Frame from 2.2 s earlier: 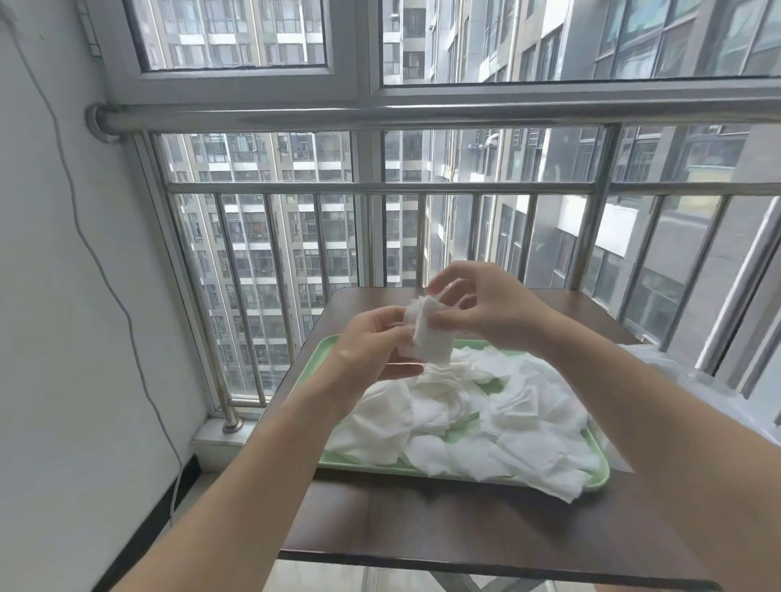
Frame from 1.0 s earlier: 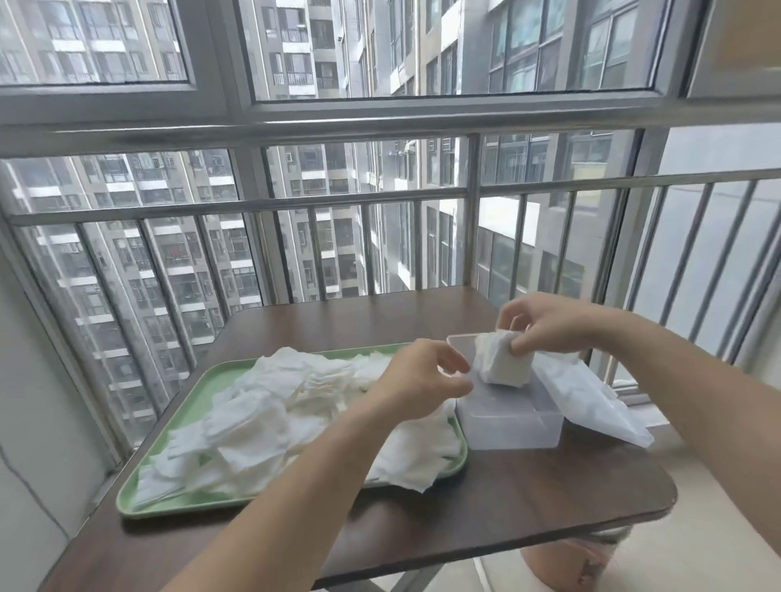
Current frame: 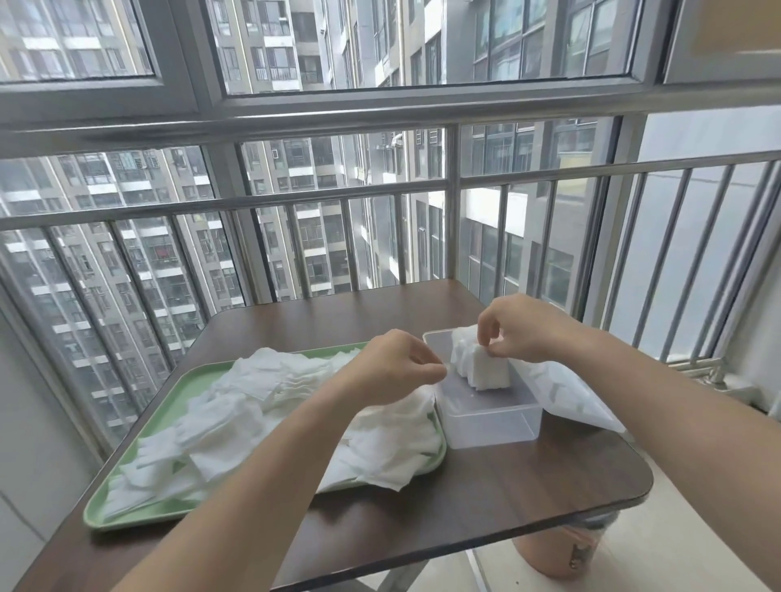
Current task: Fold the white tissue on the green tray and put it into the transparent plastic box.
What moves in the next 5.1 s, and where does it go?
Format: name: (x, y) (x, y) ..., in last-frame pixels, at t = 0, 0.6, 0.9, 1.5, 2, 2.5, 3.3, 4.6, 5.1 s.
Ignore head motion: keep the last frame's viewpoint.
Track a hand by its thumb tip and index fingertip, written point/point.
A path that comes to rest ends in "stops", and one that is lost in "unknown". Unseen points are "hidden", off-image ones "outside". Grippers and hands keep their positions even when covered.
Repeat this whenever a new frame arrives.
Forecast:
stack of white tissues: hidden hidden (372, 383) (381, 326) (393, 316) (341, 351) (290, 353) (329, 325) (308, 329)
left hand: (442, 367)/(443, 372) (397, 385)/(382, 357) (361, 384)/(370, 354) (386, 406)/(370, 385) (338, 355)/(339, 344) (327, 353)/(311, 350) (300, 341)/(281, 345) (279, 321)/(285, 318) (310, 323)/(299, 328)
right hand: (485, 346)/(481, 347) (411, 320)/(404, 310) (388, 317)/(377, 303) (384, 323)/(380, 315) (395, 309)/(401, 293) (342, 347)/(352, 335) (288, 350)/(292, 339) (334, 329)/(332, 321) (317, 318)/(316, 324)

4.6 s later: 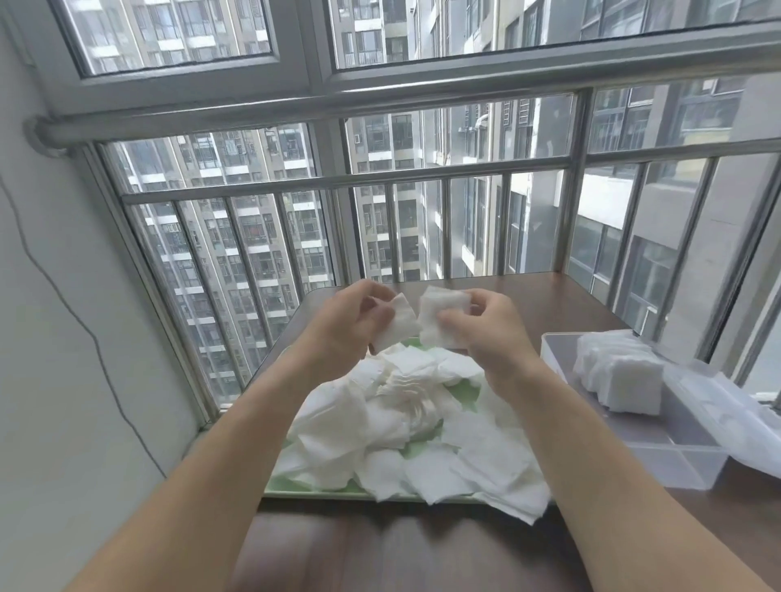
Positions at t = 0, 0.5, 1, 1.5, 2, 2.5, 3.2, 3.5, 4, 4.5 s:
stack of white tissues: (443, 316) (424, 320) (455, 307) (461, 314) (434, 316) (443, 305) (653, 388) (646, 396) stops
left hand: (388, 307)/(394, 305) (423, 313)/(409, 317) (393, 369)/(416, 354) (394, 302)/(403, 298) (422, 296)/(412, 301) (431, 289)/(420, 285) (605, 397)/(593, 385) (601, 410)/(585, 397) (490, 352)/(502, 357) (424, 377)/(425, 368)
right hand: (444, 321)/(441, 312) (430, 308)/(426, 313) (459, 298)/(463, 293) (470, 310)/(462, 301) (432, 310)/(444, 308) (455, 274)/(437, 288) (648, 378)/(638, 362) (635, 374)/(636, 364) (561, 336)/(580, 332) (443, 298)/(445, 304)

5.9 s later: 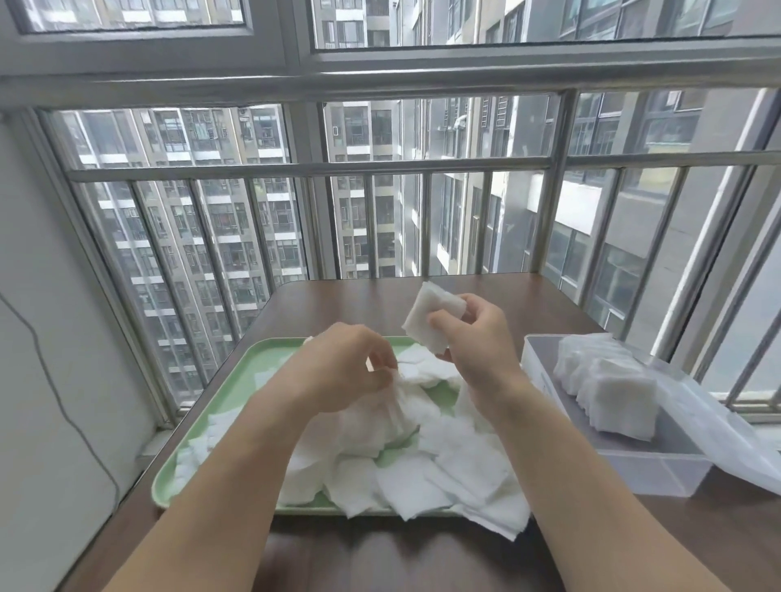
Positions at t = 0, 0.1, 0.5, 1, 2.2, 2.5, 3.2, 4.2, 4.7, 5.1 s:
stack of white tissues: (433, 316) (433, 316) (425, 320) (397, 324) (443, 311) (445, 313) (408, 316) (410, 318) (444, 311) (443, 314)
left hand: (392, 371)/(395, 370) (385, 344)/(387, 349) (376, 317)/(372, 300) (396, 323)/(380, 306) (379, 344)/(386, 339) (369, 331)/(372, 317) (390, 302)/(392, 299) (385, 273)/(383, 289) (397, 370)/(399, 358) (374, 328)/(375, 327)
right hand: (433, 319)/(433, 317) (435, 319)/(430, 321) (426, 323)/(421, 319) (399, 335)/(408, 325) (453, 314)/(445, 311) (454, 314)/(444, 304) (421, 318)/(417, 313) (410, 322)/(408, 314) (447, 311)/(444, 313) (447, 321)/(445, 317)

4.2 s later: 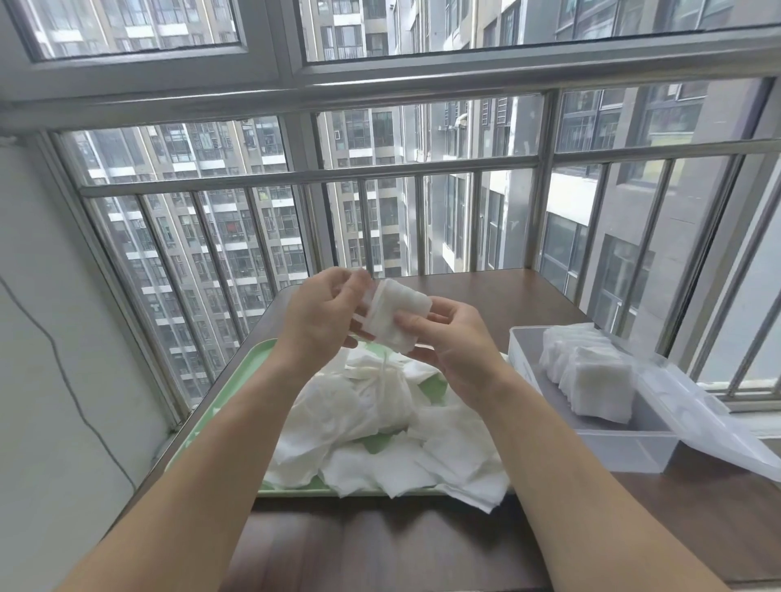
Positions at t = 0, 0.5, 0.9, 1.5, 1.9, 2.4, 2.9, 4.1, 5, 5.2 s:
stack of white tissues: (395, 314) (428, 306) (428, 309) (391, 315) (388, 317) (421, 311) (630, 352) (622, 407) stops
stack of white tissues: hidden hidden hidden hidden hidden hidden hidden hidden (447, 366) (409, 325)
left hand: (371, 273)/(371, 288) (386, 364)/(389, 353) (365, 325)/(366, 324) (388, 318)/(379, 310) (390, 316)/(360, 300) (415, 318)/(404, 301) (552, 371)/(541, 359) (488, 348)/(498, 350) (438, 362)/(441, 342) (405, 330)/(402, 320)
right hand: (396, 317)/(395, 311) (432, 307)/(431, 308) (432, 316)/(432, 313) (396, 313)/(402, 312) (385, 303)/(391, 306) (419, 313)/(415, 293) (633, 347)/(609, 314) (582, 364)/(581, 334) (486, 294)/(467, 281) (412, 334)/(413, 305)

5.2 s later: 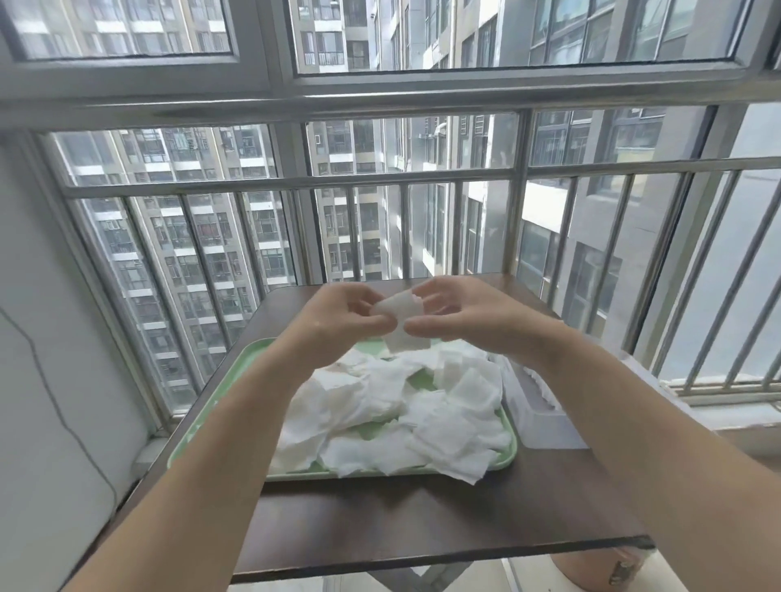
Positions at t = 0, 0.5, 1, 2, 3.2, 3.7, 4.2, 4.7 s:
stack of white tissues: (402, 321) (404, 280) (404, 302) (383, 330) (380, 316) (378, 313) (399, 304) (417, 343)
left hand: (398, 326)/(395, 316) (390, 387)/(403, 354) (378, 339)/(372, 344) (382, 316)/(366, 315) (376, 313)/(368, 316) (384, 309)/(341, 324) (406, 481)/(402, 448) (371, 376)/(368, 375)
right hand: (405, 328)/(405, 304) (405, 285)/(400, 283) (409, 305)/(403, 302) (376, 324)/(377, 337) (383, 324)/(390, 321) (390, 302)/(378, 308) (404, 301)/(397, 298) (428, 342)/(420, 340)

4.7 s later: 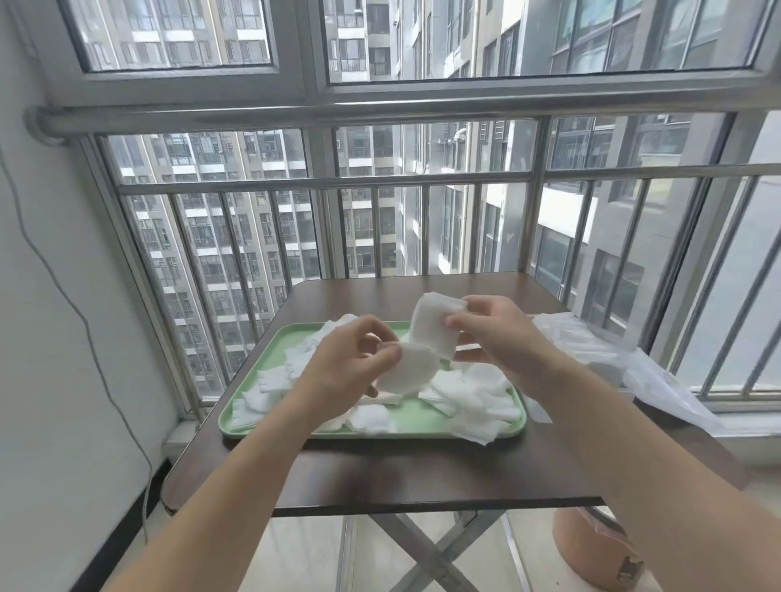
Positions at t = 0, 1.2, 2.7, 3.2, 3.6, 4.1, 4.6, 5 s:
stack of white tissues: (437, 323) (428, 328) (433, 321) (448, 329) (502, 307) (605, 338) (604, 372) (596, 366)
left hand: (395, 351)/(394, 349) (420, 339)/(416, 330) (403, 308)/(406, 309) (431, 330)/(433, 327) (474, 297)/(470, 292) (579, 383)/(580, 305) (589, 367)/(581, 301) (568, 354)/(567, 306)
right hand: (447, 322)/(439, 321) (433, 335)/(430, 332) (446, 312)/(446, 320) (448, 317)/(432, 324) (502, 306)/(499, 280) (622, 349)/(623, 325) (615, 376)/(607, 353) (612, 373)/(631, 358)

